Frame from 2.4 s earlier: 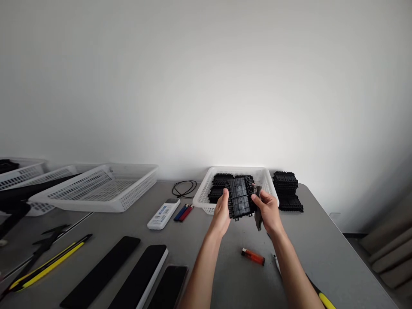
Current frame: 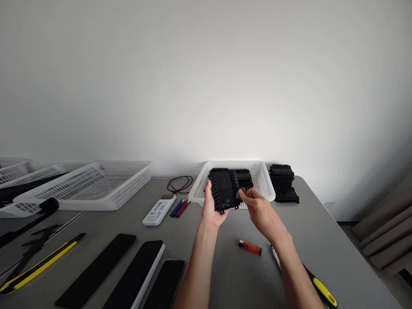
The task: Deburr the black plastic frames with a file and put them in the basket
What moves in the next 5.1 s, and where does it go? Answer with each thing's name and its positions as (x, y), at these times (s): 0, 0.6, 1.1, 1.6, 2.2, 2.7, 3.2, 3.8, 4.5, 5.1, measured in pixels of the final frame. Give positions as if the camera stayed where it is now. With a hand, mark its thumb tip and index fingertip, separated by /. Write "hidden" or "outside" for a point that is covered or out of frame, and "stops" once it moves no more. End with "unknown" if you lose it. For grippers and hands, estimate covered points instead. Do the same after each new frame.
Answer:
black plastic frame: (225, 190) (231, 192) (236, 194) (233, 194) (237, 194) (234, 194) (230, 193) (238, 195) (239, 198) (240, 201)
dark gray sandpaper piece: (241, 194) (243, 188) (249, 182) (239, 194) (249, 187) (240, 192) (240, 200) (240, 193) (247, 186) (241, 188)
left hand: (212, 181)/(226, 179) (217, 182)/(232, 180) (223, 182)/(235, 183) (222, 182)/(235, 184) (223, 183)/(238, 184) (221, 183)/(237, 184) (217, 181)/(234, 182) (226, 184)/(241, 187) (227, 184)/(243, 186) (233, 186)/(247, 190)
right hand: (249, 200)/(237, 192) (251, 197)/(239, 186) (256, 192)/(247, 179) (247, 203)/(237, 193) (255, 196)/(247, 186) (248, 201)/(238, 193) (248, 203)/(239, 200) (250, 205)/(239, 192) (254, 195)/(246, 186) (249, 201)/(235, 188)

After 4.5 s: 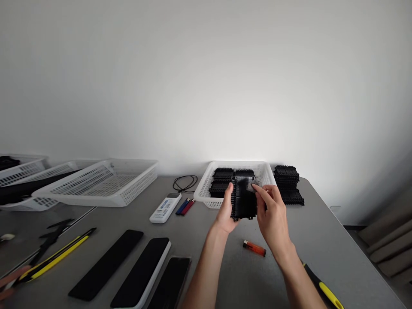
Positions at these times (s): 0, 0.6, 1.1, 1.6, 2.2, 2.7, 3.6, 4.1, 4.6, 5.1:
black plastic frame: (244, 198) (245, 201) (245, 200) (243, 196) (235, 194) (249, 200) (238, 194) (246, 198) (243, 198) (234, 192)
dark gray sandpaper piece: (252, 186) (246, 188) (246, 194) (243, 204) (234, 209) (258, 210) (250, 191) (249, 189) (247, 188) (242, 200)
left hand: (232, 183)/(248, 186) (239, 185)/(252, 190) (237, 184)/(252, 194) (230, 183)/(245, 190) (222, 182)/(238, 185) (236, 185)/(253, 188) (228, 184)/(245, 185) (243, 191)/(255, 187) (236, 186)/(250, 186) (225, 182)/(241, 183)
right hand: (260, 195)/(251, 186) (255, 202)/(241, 188) (254, 213)/(239, 205) (253, 212)/(240, 210) (244, 221)/(233, 225) (262, 193)/(255, 183) (258, 200)/(247, 192) (249, 205)/(235, 191) (254, 205)/(242, 187) (251, 214)/(234, 201)

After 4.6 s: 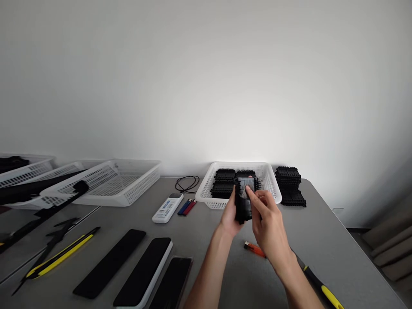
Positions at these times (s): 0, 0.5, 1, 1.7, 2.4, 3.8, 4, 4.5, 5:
black plastic frame: (244, 199) (235, 193) (238, 193) (248, 204) (229, 195) (250, 204) (251, 206) (239, 200) (249, 206)
dark gray sandpaper piece: (248, 189) (243, 201) (264, 210) (271, 199) (256, 213) (274, 193) (274, 198) (253, 210) (261, 203)
left hand: (237, 187)/(250, 187) (226, 183)/(242, 184) (236, 187)/(232, 179) (251, 198)/(245, 185) (232, 189)/(227, 182) (249, 195)/(249, 186) (251, 196)/(251, 187) (235, 188)/(238, 182) (239, 190)/(246, 188)
right hand: (254, 207)/(243, 188) (252, 215)/(234, 202) (265, 194)/(255, 184) (267, 191)/(266, 187) (252, 210)/(253, 215) (270, 190)/(268, 182) (267, 190)/(262, 184) (251, 205)/(242, 206) (256, 197)/(249, 194)

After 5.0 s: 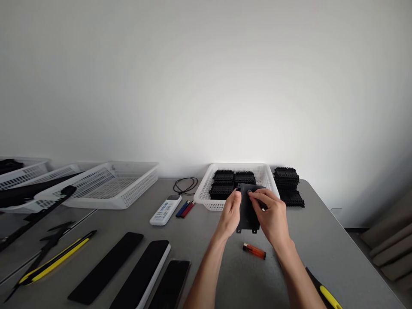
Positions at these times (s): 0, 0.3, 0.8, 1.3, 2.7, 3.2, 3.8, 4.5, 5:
black plastic frame: (248, 207) (243, 203) (249, 210) (251, 211) (241, 200) (239, 200) (233, 198) (237, 184) (248, 199)
dark gray sandpaper piece: (259, 203) (254, 212) (255, 205) (266, 200) (247, 220) (255, 212) (255, 218) (263, 223) (277, 220)
left hand: (238, 191)/(245, 189) (229, 187)/(237, 188) (236, 193)/(243, 189) (238, 194)/(247, 191) (220, 186)/(233, 185) (221, 184)/(230, 187) (217, 184)/(227, 183) (239, 192)/(230, 181) (238, 201)/(238, 187)
right hand: (254, 198)/(248, 195) (250, 205)/(243, 206) (249, 199)/(242, 197) (259, 192)/(253, 189) (241, 216)/(231, 220) (249, 209)/(240, 211) (249, 215)/(241, 221) (255, 189)/(253, 193) (268, 189)/(263, 187)

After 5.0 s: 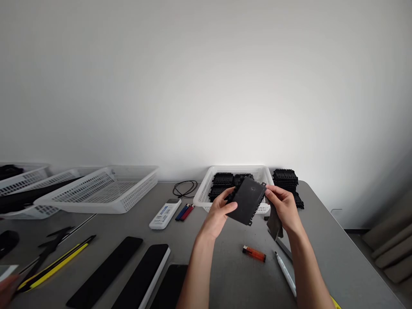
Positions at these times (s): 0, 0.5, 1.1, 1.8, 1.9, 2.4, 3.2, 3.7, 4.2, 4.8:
black plastic frame: (247, 201) (242, 208) (242, 208) (231, 204) (232, 205) (239, 208) (222, 191) (239, 201) (242, 190) (241, 187)
dark gray sandpaper piece: (274, 221) (268, 216) (269, 202) (259, 219) (259, 216) (267, 202) (248, 245) (235, 290) stops
left hand: (237, 203)/(236, 189) (245, 203)/(241, 192) (246, 204)/(242, 192) (235, 198)/(232, 190) (236, 199)/(233, 190) (242, 203)/(238, 193) (228, 195)/(223, 190) (236, 205)/(238, 206) (232, 194)/(228, 184) (232, 194)/(229, 187)
right hand: (266, 191)/(261, 189) (264, 191)/(258, 189) (260, 194)/(256, 194) (251, 217)/(245, 223) (252, 214)/(246, 219) (256, 198)/(255, 199) (247, 243)/(240, 242) (252, 197)/(246, 189) (254, 196)/(252, 187) (253, 194)/(250, 196)

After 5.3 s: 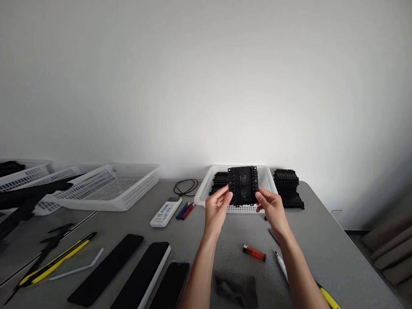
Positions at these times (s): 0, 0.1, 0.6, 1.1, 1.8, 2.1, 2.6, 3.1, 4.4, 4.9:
black plastic frame: (244, 185) (244, 187) (244, 184) (245, 190) (242, 189) (242, 188) (242, 187) (245, 190) (247, 192) (248, 194)
white marker pen: (283, 270) (283, 270) (283, 270) (283, 270) (277, 266) (275, 263) (287, 202) (266, 199) (275, 203) (271, 206)
left hand: (233, 193)/(230, 185) (233, 192)/(230, 184) (232, 191)/(230, 183) (236, 197)/(233, 187) (233, 199)/(230, 188) (233, 198)/(229, 187) (235, 197)/(229, 186) (238, 199)/(232, 188) (240, 201)/(233, 189) (241, 203)/(234, 190)
right hand: (255, 193)/(251, 191) (255, 193)/(251, 196) (256, 192)/(252, 192) (257, 195)/(256, 190) (286, 277)/(281, 269) (274, 252)/(270, 249) (269, 202)/(266, 200) (253, 201)/(250, 203) (261, 200)/(258, 198) (258, 202)/(254, 200)

